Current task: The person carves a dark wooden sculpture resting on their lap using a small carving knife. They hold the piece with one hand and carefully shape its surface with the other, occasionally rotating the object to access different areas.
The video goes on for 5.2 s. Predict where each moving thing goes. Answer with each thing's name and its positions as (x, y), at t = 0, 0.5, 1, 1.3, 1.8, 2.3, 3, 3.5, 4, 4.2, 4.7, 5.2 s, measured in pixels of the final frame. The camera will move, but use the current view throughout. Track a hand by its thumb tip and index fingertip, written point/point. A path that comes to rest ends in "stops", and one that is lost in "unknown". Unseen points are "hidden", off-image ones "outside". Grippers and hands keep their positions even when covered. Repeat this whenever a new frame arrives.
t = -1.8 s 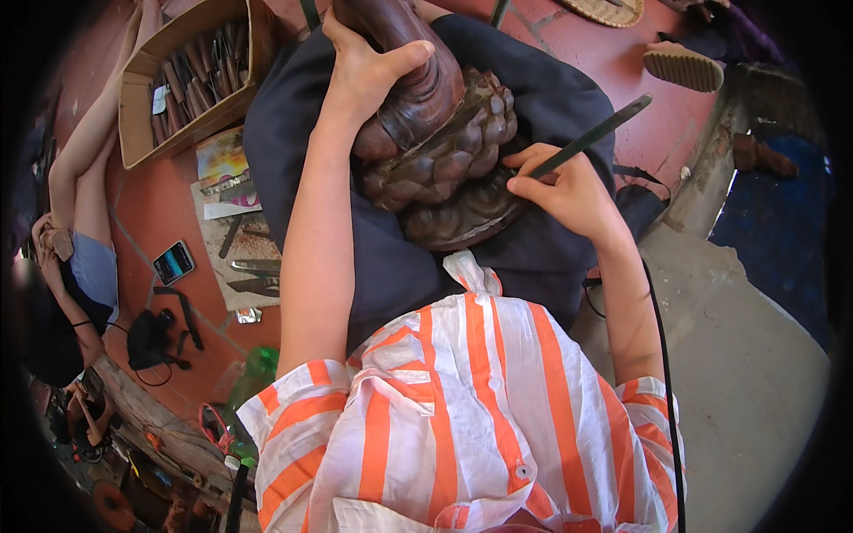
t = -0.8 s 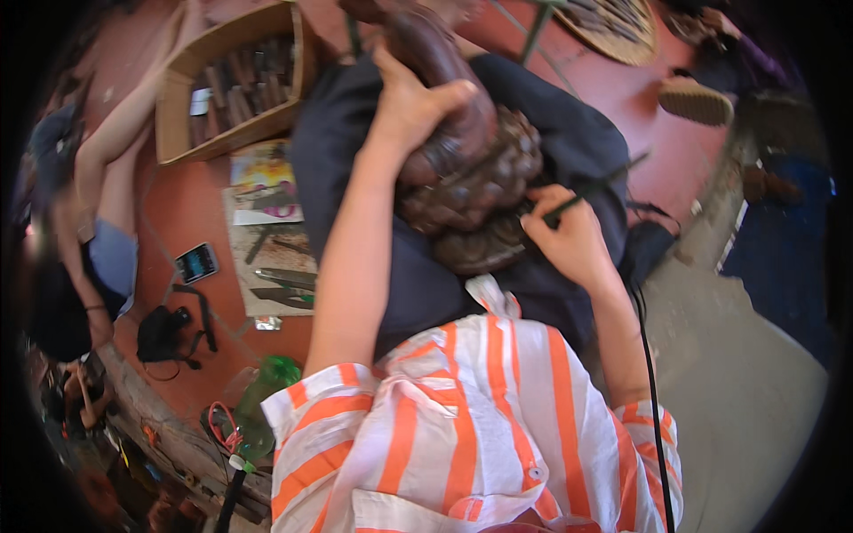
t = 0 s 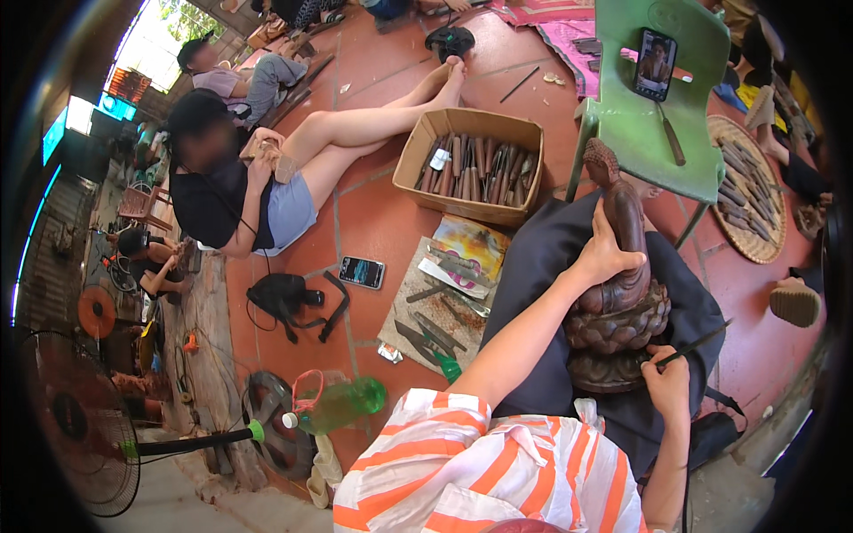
long flat metal carving knife: (690, 346) (749, 357) (732, 363) stops
right hand: (644, 367)/(647, 369) (713, 334)/(709, 335) (715, 324)/(710, 321) stops

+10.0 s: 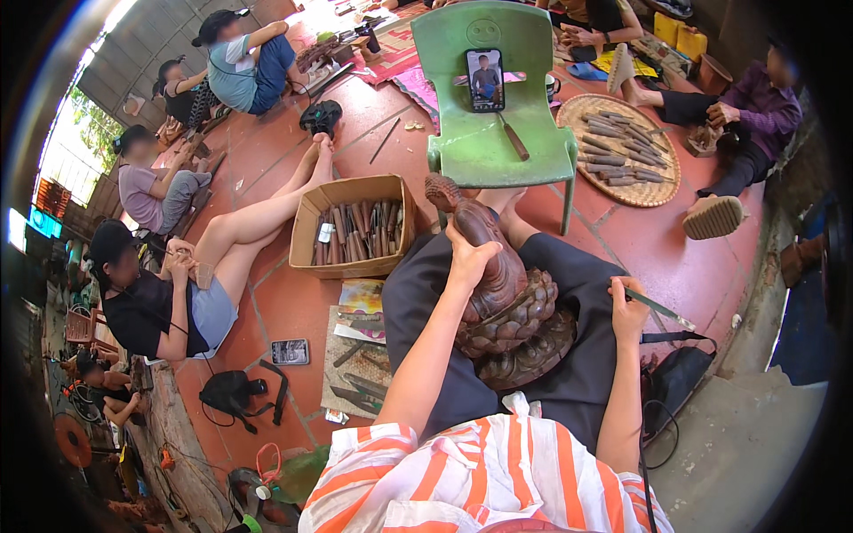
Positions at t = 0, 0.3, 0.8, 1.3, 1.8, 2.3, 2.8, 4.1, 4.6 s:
dark wooden Buddha statue: (500, 284) (509, 289) (519, 288) (514, 289) (514, 286) (513, 275) (513, 273) (512, 269) (512, 263)
long flat metal carving knife: (654, 305) (641, 311) (611, 305) (601, 302) (603, 305) (604, 303) (603, 299) (599, 295) (602, 292)
left hand: (498, 243)/(461, 215) (514, 254)/(473, 215) (531, 253)/(490, 208) (523, 257)/(489, 212) (524, 258)/(494, 207) (517, 249)/(490, 200) (513, 235)/(493, 194) (508, 230)/(489, 198) (509, 226)/(489, 197)
right hand: (617, 279)/(615, 283) (606, 282)/(600, 290) (586, 281)/(576, 283) (575, 280)/(558, 282) (581, 285)/(565, 285) (586, 286)/(569, 283) (581, 277)/(568, 277) (572, 278)/(558, 276) (574, 278)/(559, 276)

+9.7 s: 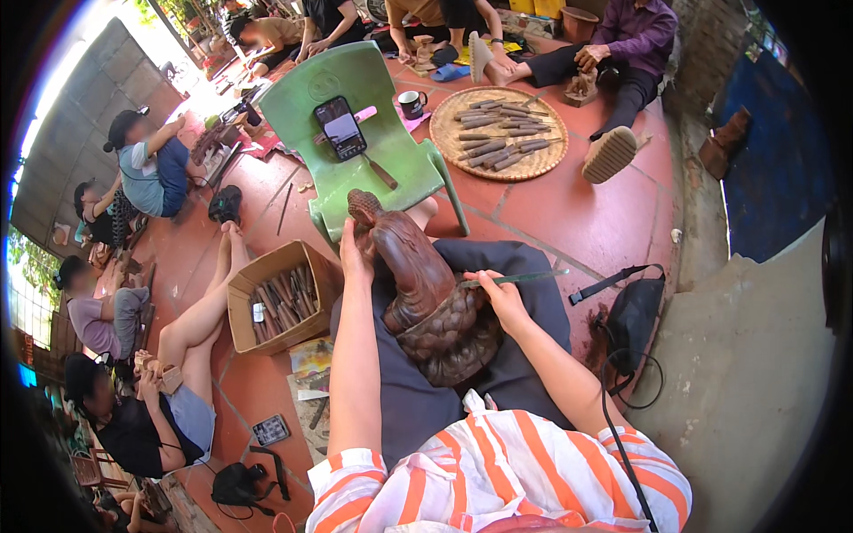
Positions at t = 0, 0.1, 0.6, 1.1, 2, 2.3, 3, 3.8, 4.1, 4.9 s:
long flat metal carving knife: (516, 278) (516, 279) (512, 281) (509, 279) (545, 240) (528, 251) (555, 264) stops
left hand: (349, 220)/(356, 216) (360, 219)/(364, 213) (382, 239)/(374, 216) (382, 233)/(373, 216) (374, 232)/(383, 217) (376, 232)/(381, 218) (375, 228)/(377, 216) (353, 225)/(371, 215) (356, 227)/(372, 218) (403, 240)/(371, 220)
right hand: (481, 272)/(468, 276) (481, 272)/(468, 275) (480, 275)/(468, 279) (478, 273)/(468, 279) (455, 195)/(437, 182) (427, 247)/(424, 242) (520, 250)/(519, 253) stops

